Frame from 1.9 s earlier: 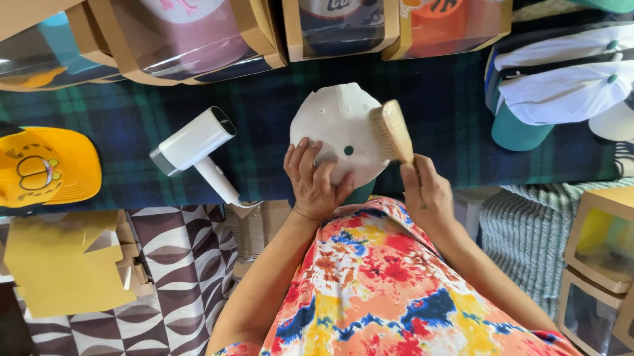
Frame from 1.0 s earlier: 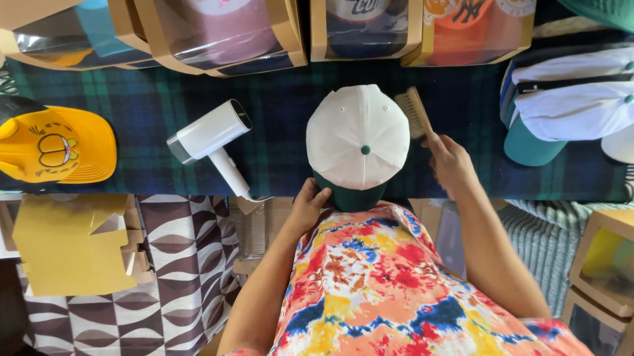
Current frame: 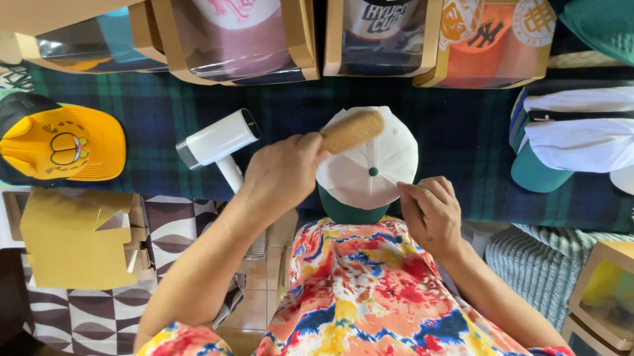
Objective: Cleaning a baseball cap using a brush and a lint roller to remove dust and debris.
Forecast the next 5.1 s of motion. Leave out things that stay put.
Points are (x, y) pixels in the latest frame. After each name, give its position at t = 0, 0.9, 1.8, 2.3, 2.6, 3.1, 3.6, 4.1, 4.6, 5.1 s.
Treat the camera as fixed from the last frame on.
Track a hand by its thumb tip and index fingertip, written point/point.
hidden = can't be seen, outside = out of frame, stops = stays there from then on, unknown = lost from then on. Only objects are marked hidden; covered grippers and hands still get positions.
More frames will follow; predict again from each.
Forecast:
wooden bristle brush: (347, 133) (342, 92) (331, 98) (310, 116) (374, 126) (322, 138) (300, 175) (309, 180) (297, 180) (367, 194)
left hand: (332, 163)/(322, 163) (332, 93)/(322, 102) (323, 110)/(308, 122) (306, 124)/(291, 138) (349, 145)/(334, 148) (308, 170)/(301, 176) (300, 195)/(300, 202) (309, 207)/(308, 212) (294, 211)/(298, 216) (335, 214)/(316, 190)
right hand: (402, 196)/(400, 189) (376, 182)/(381, 175) (380, 184)/(381, 175) (384, 184)/(382, 175) (384, 184)/(382, 175) (379, 178)/(383, 171) (366, 111)/(363, 104) (372, 108)/(362, 103) (383, 138)/(384, 136) (390, 214)/(394, 207)

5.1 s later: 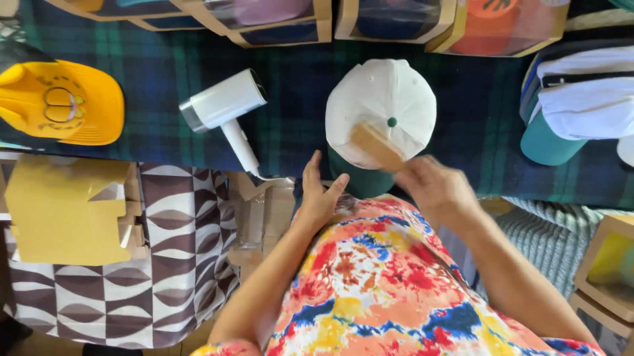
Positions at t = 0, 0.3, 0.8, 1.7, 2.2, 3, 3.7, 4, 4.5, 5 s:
wooden bristle brush: (381, 151) (376, 189) (379, 208) (446, 178) (445, 174) (421, 176) (374, 185) (418, 147) (430, 125) (439, 128)
left hand: (345, 176)/(325, 153) (336, 170)/(341, 165) (311, 154)/(337, 168) (337, 162)/(347, 162) (338, 160)/(341, 165) (336, 163)/(341, 167) (338, 160)/(342, 166) (329, 160)/(329, 164) (399, 146)/(386, 130) (397, 148)/(387, 130)
right hand: (406, 170)/(409, 164) (408, 200)/(415, 194) (390, 213)/(402, 212) (453, 194)/(464, 204) (456, 192)/(463, 191) (436, 184)/(452, 186) (411, 191)/(418, 184) (442, 157)/(454, 153) (432, 162)/(441, 137) (448, 154)/(450, 136)

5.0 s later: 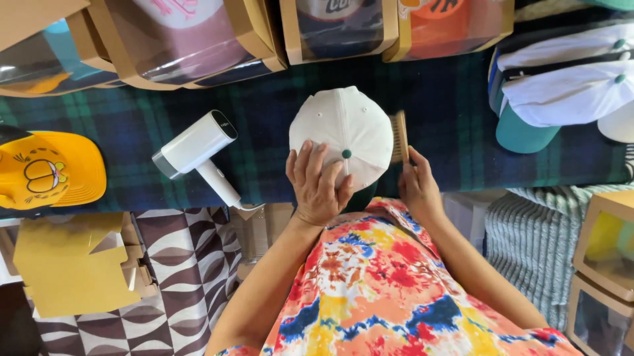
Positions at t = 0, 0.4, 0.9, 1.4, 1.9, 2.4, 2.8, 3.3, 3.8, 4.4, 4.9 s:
wooden bristle brush: (401, 141) (390, 95) (382, 92) (396, 80) (355, 117) (370, 131) (404, 122) (413, 148) (377, 86) (335, 87) (350, 74)
left hand: (353, 178)/(340, 162) (354, 178)/(339, 164) (351, 178)/(338, 164) (352, 180)/(339, 166) (353, 180)/(340, 166) (352, 180)/(339, 165) (354, 180)/(341, 163) (352, 179)/(340, 162) (353, 176)/(341, 162) (334, 124)/(324, 98) (330, 89)/(329, 83)
right hand: (413, 166)/(414, 147) (405, 140)/(394, 114) (410, 96)/(400, 90) (416, 110)/(407, 97) (395, 135)/(373, 123) (399, 160)/(391, 134) (410, 149)/(409, 131) (415, 175)/(416, 156) (402, 103)/(393, 93) (363, 160)/(355, 150) (363, 157)/(365, 150)

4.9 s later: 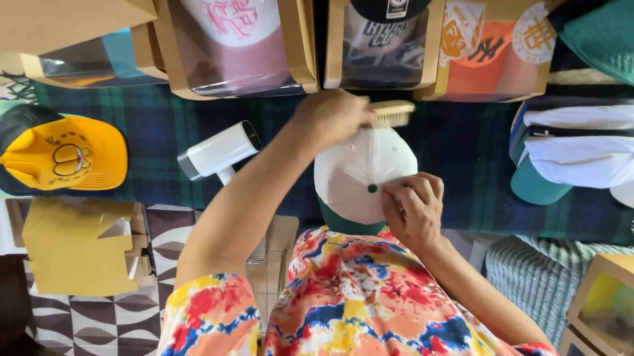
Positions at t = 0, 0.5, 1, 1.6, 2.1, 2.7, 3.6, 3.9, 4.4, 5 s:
wooden bristle brush: (384, 113) (388, 119) (367, 157) (366, 114) (332, 120) (331, 124) (338, 131) (338, 117) (386, 174) (305, 195)
left hand: (363, 125)/(362, 117) (366, 136)/(354, 126) (342, 183)/(356, 157) (346, 140)/(351, 117) (318, 128)/(317, 116) (316, 145)/(311, 127) (318, 163)/(315, 138) (326, 126)/(326, 126) (331, 202)/(350, 163) (308, 221)/(296, 199)
right hand: (386, 195)/(389, 189) (385, 194)/(388, 188) (394, 203)/(398, 201) (395, 202)/(398, 199) (394, 201)/(397, 197) (389, 195)/(390, 192) (387, 192)/(392, 191) (386, 191)/(391, 190) (403, 175)/(405, 173) (388, 160)/(387, 136)

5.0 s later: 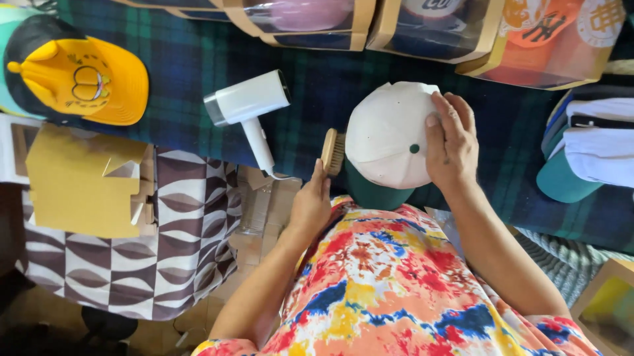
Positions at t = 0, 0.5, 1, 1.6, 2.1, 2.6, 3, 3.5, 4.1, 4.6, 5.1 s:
wooden bristle brush: (332, 155) (410, 159) (372, 121) (411, 154) (341, 117) (392, 76) (458, 138) (436, 130) (473, 114) (454, 159) (452, 176)
left hand: (332, 182)/(322, 158) (372, 191)/(378, 166) (359, 168)/(365, 141) (369, 185)/(383, 160) (332, 151)/(330, 127) (367, 92)/(378, 77) (416, 174)/(422, 154) (364, 186)/(343, 159) (358, 185)/(349, 174) (354, 186)/(348, 174) (357, 184)/(359, 175)
right hand: (433, 121)/(437, 96) (449, 120)/(450, 101) (453, 121)/(450, 102) (457, 117)/(454, 99) (453, 120)/(451, 103) (462, 125)/(457, 109) (415, 178)/(412, 164) (450, 155)/(458, 158) (473, 142)/(469, 151) (457, 180)/(438, 187) (446, 204)/(455, 209)

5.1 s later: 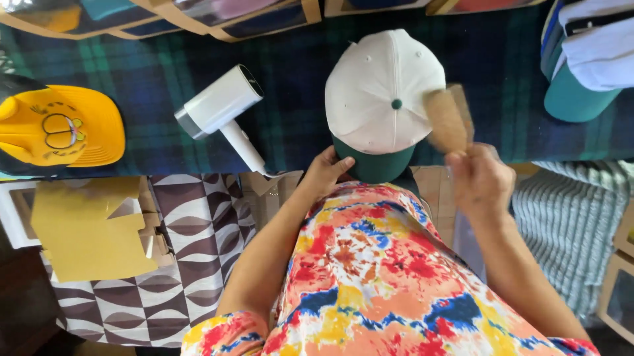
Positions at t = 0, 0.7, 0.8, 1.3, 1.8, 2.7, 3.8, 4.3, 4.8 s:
wooden bristle brush: (450, 124) (346, 182) (356, 159) (396, 179) (375, 193) (373, 173) (377, 172) (395, 150) (452, 95)
left hand: (354, 159)/(354, 151) (309, 142)/(340, 159) (304, 138)/(343, 159) (334, 141)/(347, 149) (338, 142)/(349, 150) (330, 144)/(341, 158) (356, 161)/(358, 157) stops
right hand: (451, 156)/(462, 159) (365, 187)/(380, 186) (372, 182)/(383, 179) (417, 189)/(431, 189) (405, 191)/(418, 187) (398, 188)/(412, 181) (412, 177)/(425, 173) (426, 154)/(450, 158) (457, 128)/(441, 146)

